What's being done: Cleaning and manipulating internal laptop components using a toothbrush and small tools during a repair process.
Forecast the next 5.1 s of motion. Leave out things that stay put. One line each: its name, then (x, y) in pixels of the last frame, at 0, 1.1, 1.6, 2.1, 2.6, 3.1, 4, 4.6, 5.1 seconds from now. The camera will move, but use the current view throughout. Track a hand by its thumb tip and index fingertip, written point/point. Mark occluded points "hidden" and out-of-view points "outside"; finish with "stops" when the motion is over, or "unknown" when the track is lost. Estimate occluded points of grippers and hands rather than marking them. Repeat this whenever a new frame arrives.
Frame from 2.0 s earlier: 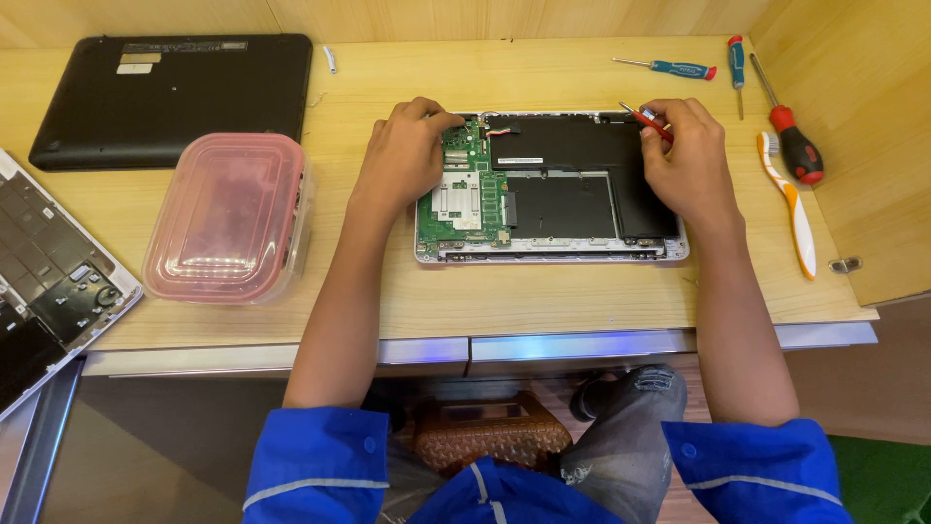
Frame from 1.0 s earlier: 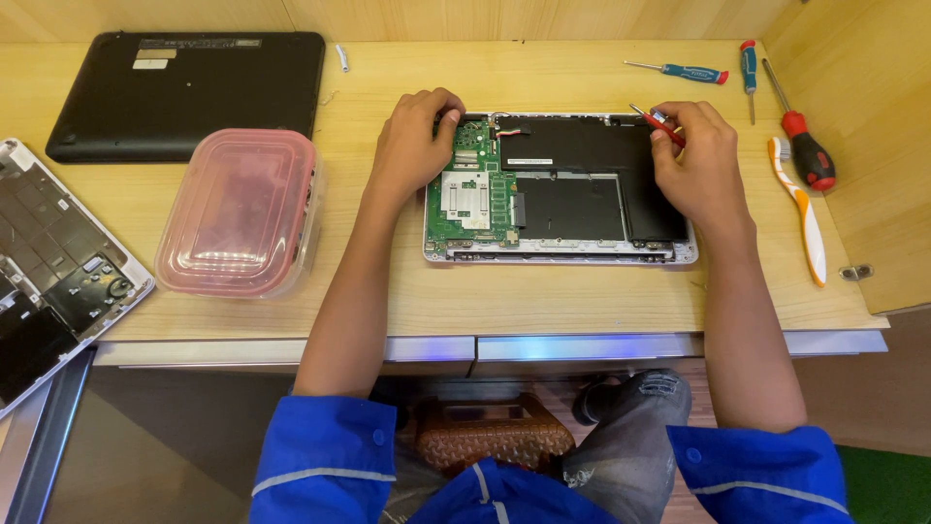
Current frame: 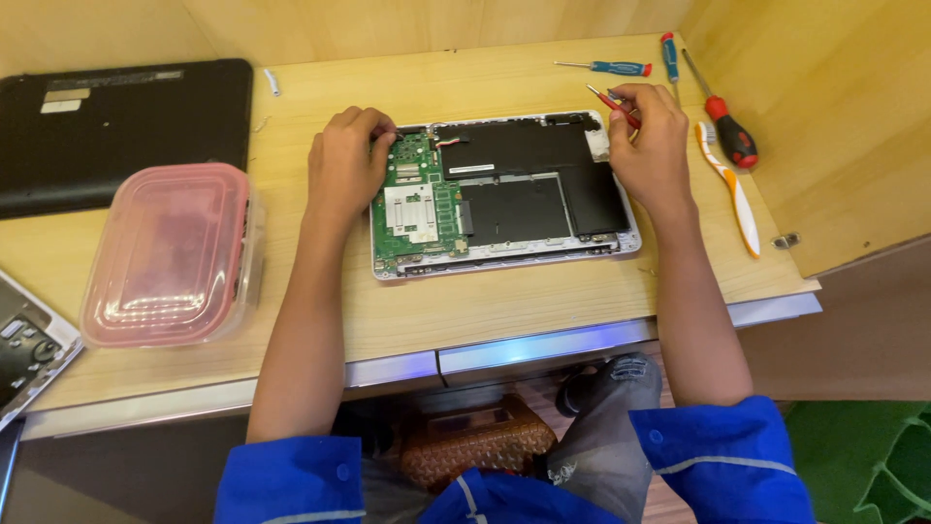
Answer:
red tweezers: (615, 106) (631, 120) (600, 133) (602, 134) (623, 121) (632, 129) (627, 137) stops
left hand: (384, 137)/(389, 135) (418, 155)/(396, 124) (429, 157)/(395, 140) (434, 153)/(403, 134) (437, 152)/(414, 133) (436, 155)/(414, 139) (432, 163)/(412, 139) (419, 154)/(402, 132) (325, 135)/(288, 109)
right hand: (621, 114)/(615, 94) (641, 128)/(635, 119) (597, 141)/(611, 139) (605, 140)/(616, 136) (625, 124)/(619, 119) (640, 129)/(643, 130) (637, 145)/(631, 136) (633, 145)/(633, 140) (635, 141)/(624, 133)

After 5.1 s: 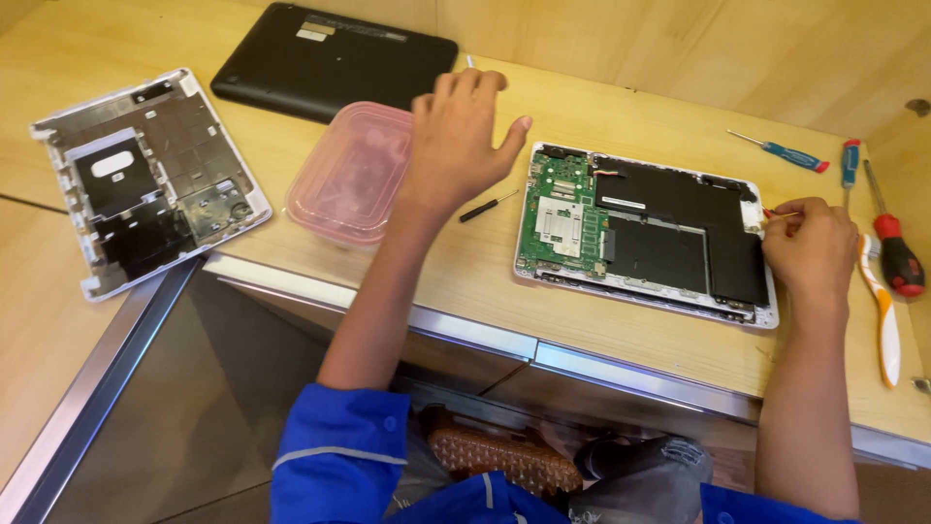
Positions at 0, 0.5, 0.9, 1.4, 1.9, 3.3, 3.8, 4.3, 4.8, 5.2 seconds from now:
pink plastic lid: (354, 172) (371, 168) (285, 91) (285, 111) stops
orange and white toothbrush: (883, 304) (883, 304) (883, 304) (883, 304) (883, 304) (895, 297) (755, 310) (705, 346) (686, 348) (661, 361)
clear plastic container of small parts: (359, 186) (359, 186) (359, 186) (359, 186) (373, 180) (409, 200) stops
left hand: (528, 119)/(502, 90) (427, 193)/(354, 130) (338, 102)/(265, 62) (338, 119)/(275, 87) (340, 138)/(330, 141) (515, 234)/(520, 198) (593, 295)/(563, 219) (564, 288)/(569, 226) (553, 291)/(547, 221) (541, 294)/(541, 229)
right hand: (789, 224)/(779, 214) (785, 216)/(771, 212) (782, 219)/(772, 215) (784, 215)/(777, 211) (783, 218)/(772, 211) (890, 293)/outside (760, 361)/(758, 328) (700, 388)/(714, 352) (680, 389)/(688, 357) (666, 403)/(669, 364)

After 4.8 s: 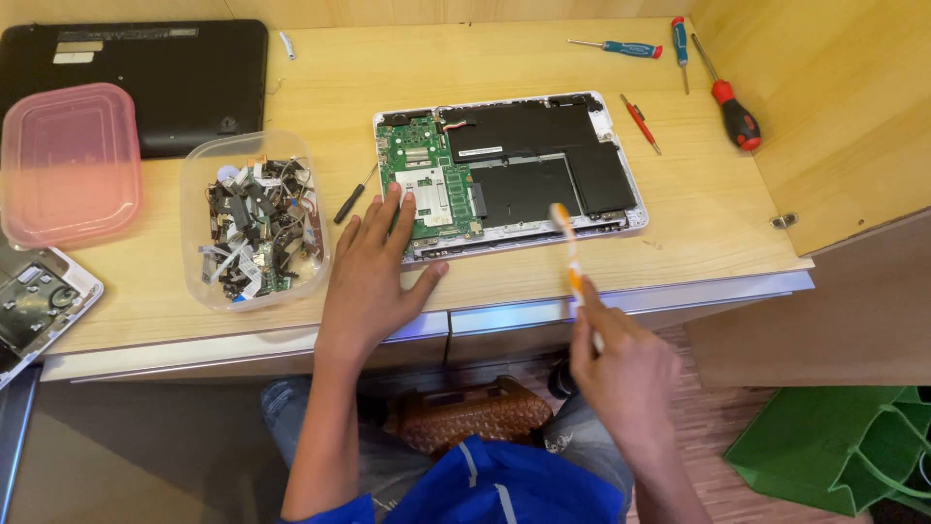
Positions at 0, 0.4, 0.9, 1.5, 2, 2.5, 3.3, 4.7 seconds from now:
orange and white toothbrush: (576, 277) (556, 297) (501, 305) (631, 285) (615, 304) (664, 297) (671, 231) (675, 273)
opened laptop with green circuit board: (508, 176) (508, 176) (508, 176) (508, 176) (508, 176) (508, 176) (508, 179) (520, 191)
left hand: (442, 263)/(413, 195) (430, 271)/(410, 206) (434, 275)/(411, 206) (431, 280)/(408, 204) (432, 277)/(412, 205) (433, 278)/(411, 209) (431, 272)/(433, 216) (434, 266)/(435, 217)
right hand: (583, 314)/(584, 281) (574, 332)/(567, 295) (527, 338)/(514, 303) (650, 320)/(645, 297) (628, 338)/(629, 304) (667, 332)/(674, 303) (688, 263)/(681, 236) (684, 306)/(677, 277)

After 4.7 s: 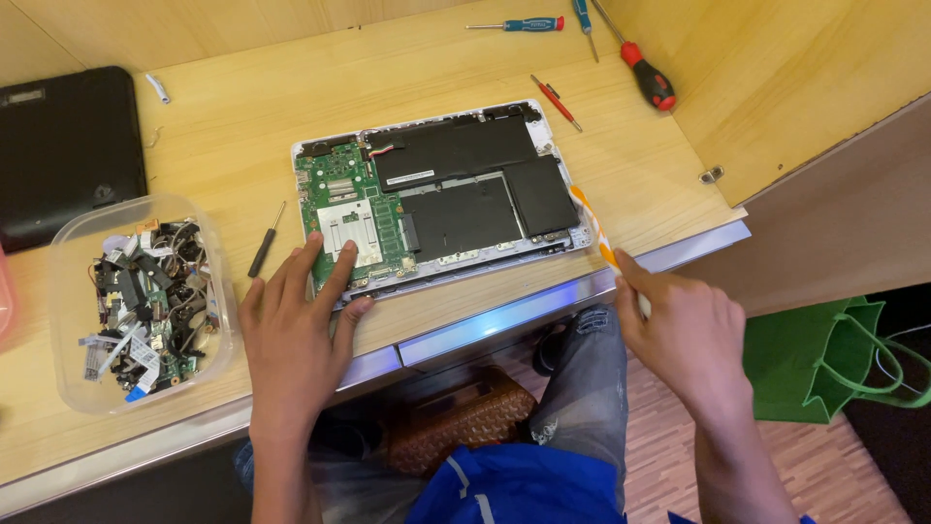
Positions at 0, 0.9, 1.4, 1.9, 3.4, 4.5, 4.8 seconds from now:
orange and white toothbrush: (610, 253) (518, 312) (458, 329) (517, 317) (422, 347) (381, 251) (408, 301)
left hand: (364, 300)/(352, 248) (367, 298)/(349, 248) (366, 300)/(348, 250) (368, 300)/(347, 250) (355, 323)/(324, 267) (358, 317)/(316, 269) (358, 315)/(315, 267)
right hand: (626, 283)/(615, 254) (536, 356)/(528, 306) (481, 372)/(470, 327) (535, 355)/(523, 324) (449, 379)/(434, 349) (407, 275)/(404, 261) (433, 336)/(443, 324)

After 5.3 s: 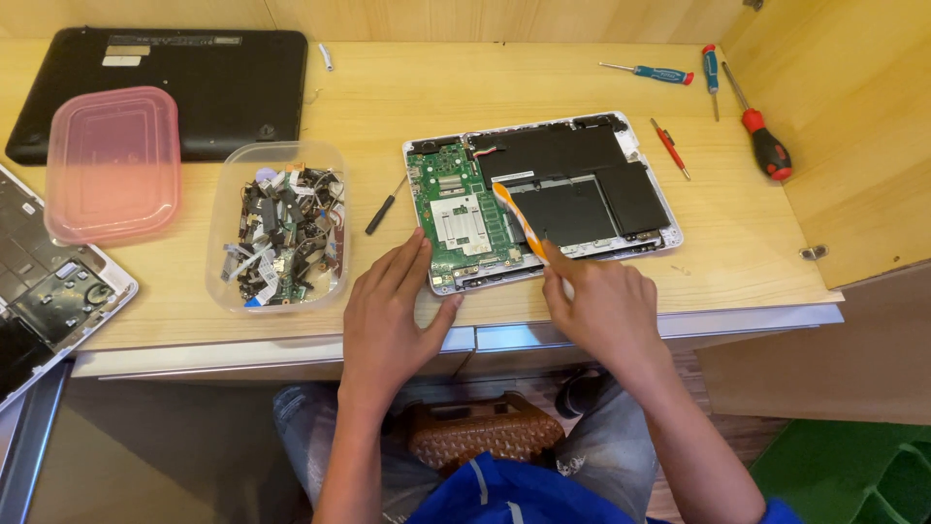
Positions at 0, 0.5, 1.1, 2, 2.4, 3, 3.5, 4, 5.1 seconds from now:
orange and white toothbrush: (535, 245) (499, 193) (636, 196) (600, 172) (613, 171) (617, 170) (601, 173) (592, 174) (664, 188)
right hand: (554, 276)/(547, 256) (514, 210)/(513, 217) (635, 225)/(638, 212) (608, 190)/(604, 178) (622, 192)/(619, 175) (638, 189)/(624, 170) (611, 192)/(608, 186) (598, 198)/(597, 196) (683, 209)/(670, 193)

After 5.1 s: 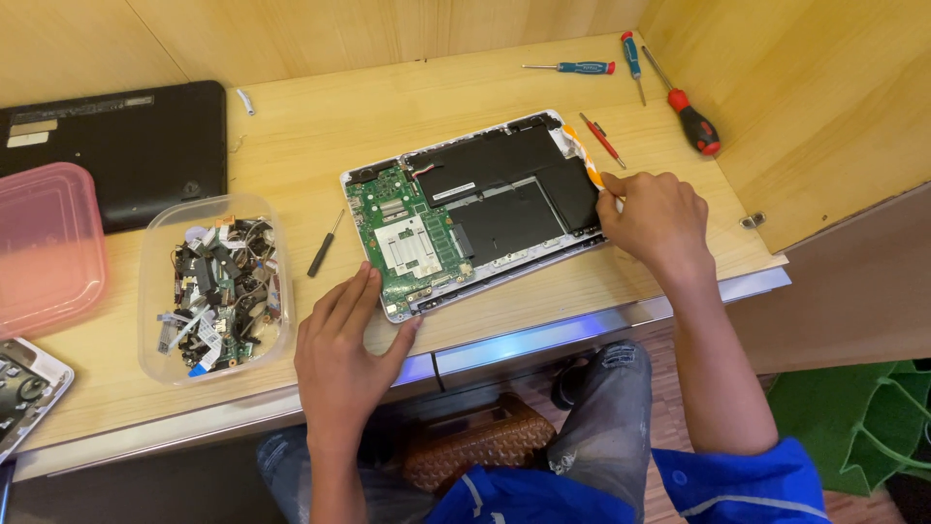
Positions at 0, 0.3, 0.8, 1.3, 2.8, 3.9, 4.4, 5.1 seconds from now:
orange and white toothbrush: (596, 178) (619, 210) (644, 251) (652, 299) (571, 317) (509, 325) (502, 337) (458, 346)
opened laptop with green circuit board: (476, 213) (487, 221) (491, 225) (480, 215) stops
right hand: (617, 196)/(605, 181) (642, 224)/(630, 212) (665, 273)/(651, 253) (661, 328)/(654, 303) (588, 353)/(582, 332) (529, 363)/(521, 331) (524, 369)/(509, 336) (473, 381)/(466, 348)

